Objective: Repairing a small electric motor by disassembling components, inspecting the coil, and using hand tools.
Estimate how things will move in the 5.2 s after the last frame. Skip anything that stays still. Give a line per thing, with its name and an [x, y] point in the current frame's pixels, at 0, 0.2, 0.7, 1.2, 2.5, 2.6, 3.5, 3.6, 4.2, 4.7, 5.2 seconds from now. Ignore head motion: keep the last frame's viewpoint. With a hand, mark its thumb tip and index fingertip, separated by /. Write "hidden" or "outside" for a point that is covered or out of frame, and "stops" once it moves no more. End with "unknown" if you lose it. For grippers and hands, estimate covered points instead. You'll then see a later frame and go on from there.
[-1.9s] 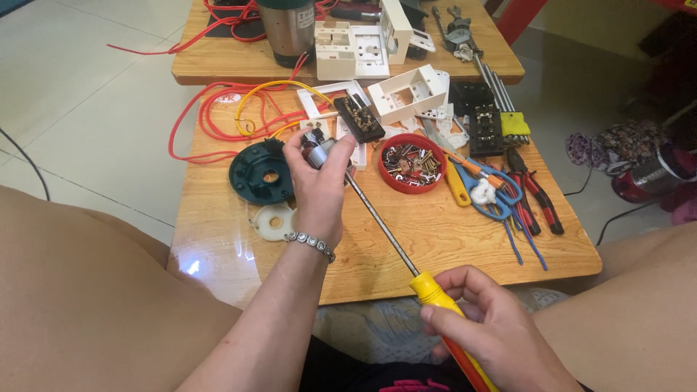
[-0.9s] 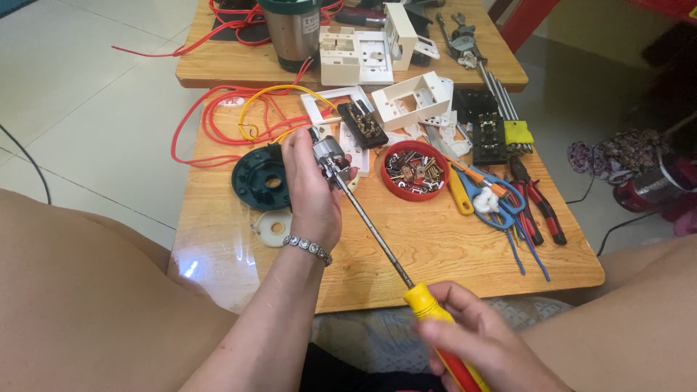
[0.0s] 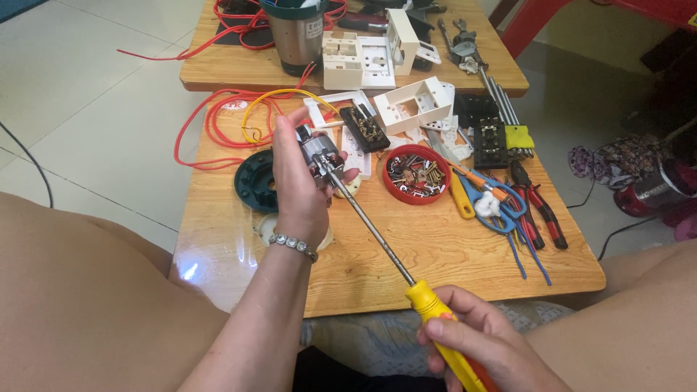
small metal electric motor: [319, 150] [314, 157] [315, 154] [320, 154] [317, 156] [316, 157] [325, 162] [329, 163] [329, 155] [328, 152] [327, 148]
long yellow and red screwdriver: [418, 292] [417, 293] [415, 292] [413, 293] [411, 303] [411, 302] [410, 310] [412, 314] [415, 301] [417, 303] [420, 295]
left hand: [280, 120]/[308, 105] [267, 122]/[308, 126] [284, 122]/[313, 114] [288, 116]/[298, 103] [291, 125]/[304, 118] [290, 127]/[302, 120] [301, 135]/[315, 129] [301, 132]/[320, 130] [350, 145]/[329, 120] [349, 144]/[330, 116] [351, 144]/[328, 111]
right hand: [432, 318]/[418, 308] [440, 311]/[415, 308] [425, 329]/[420, 307] [436, 315]/[415, 307] [421, 345]/[417, 319] [421, 344]/[418, 322] [433, 316]/[394, 325] [421, 344]/[402, 317] [434, 320]/[417, 304] [434, 327]/[415, 311] [435, 324]/[419, 306]

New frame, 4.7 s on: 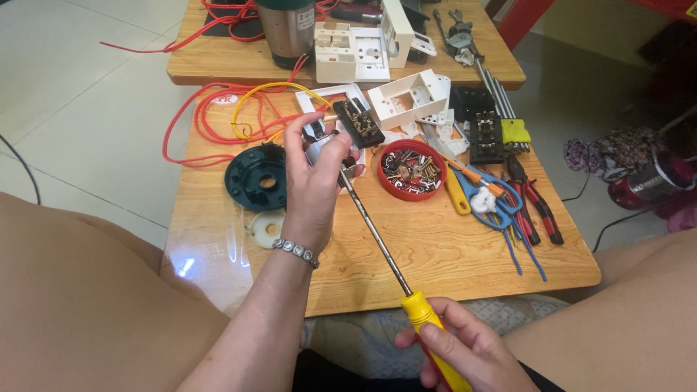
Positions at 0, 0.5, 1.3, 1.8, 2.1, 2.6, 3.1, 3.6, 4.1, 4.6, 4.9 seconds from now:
small metal electric motor: [321, 149] [320, 145] [322, 152] [334, 156] [329, 153] [325, 146] [324, 141] [321, 147] [319, 147] [311, 144] [310, 145]
long yellow and red screwdriver: [414, 302] [417, 294] [425, 303] [418, 307] [412, 299] [412, 293] [418, 282] [425, 282] [422, 286] [418, 282] [419, 281]
left hand: [343, 141]/[324, 111] [345, 141]/[321, 107] [350, 147]/[325, 114] [309, 132]/[327, 121] [301, 130]/[323, 117] [299, 125]/[310, 111] [302, 138]/[306, 99] [305, 144]/[304, 106] [303, 142]/[298, 106] [295, 138]/[290, 106] [293, 139]/[288, 108]
right hand: [431, 326]/[412, 310] [432, 323]/[416, 305] [451, 322]/[409, 325] [443, 299]/[396, 325] [428, 319]/[404, 311] [425, 314]/[399, 302] [423, 315]/[417, 290] [433, 322]/[430, 286] [428, 319]/[431, 284] [446, 301]/[421, 304] [432, 316]/[430, 306]

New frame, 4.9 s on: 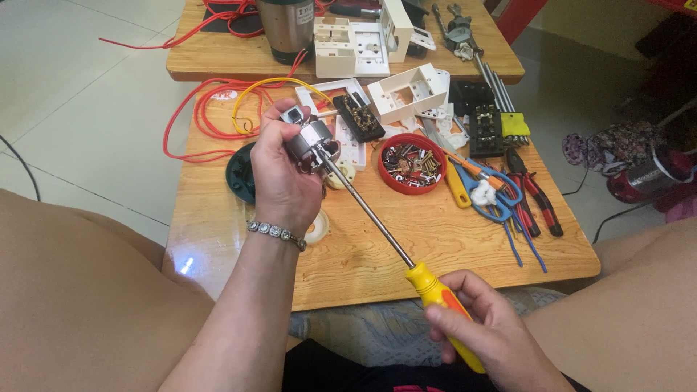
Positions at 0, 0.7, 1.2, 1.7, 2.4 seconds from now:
left hand: [292, 132]/[287, 101] [292, 136]/[287, 105] [288, 135]/[282, 107] [279, 123]/[282, 109] [271, 118]/[298, 110]
right hand: [431, 307]/[430, 298] [438, 298]/[423, 282] [427, 318]/[427, 279] [427, 318]/[426, 283] [433, 295]/[408, 299]

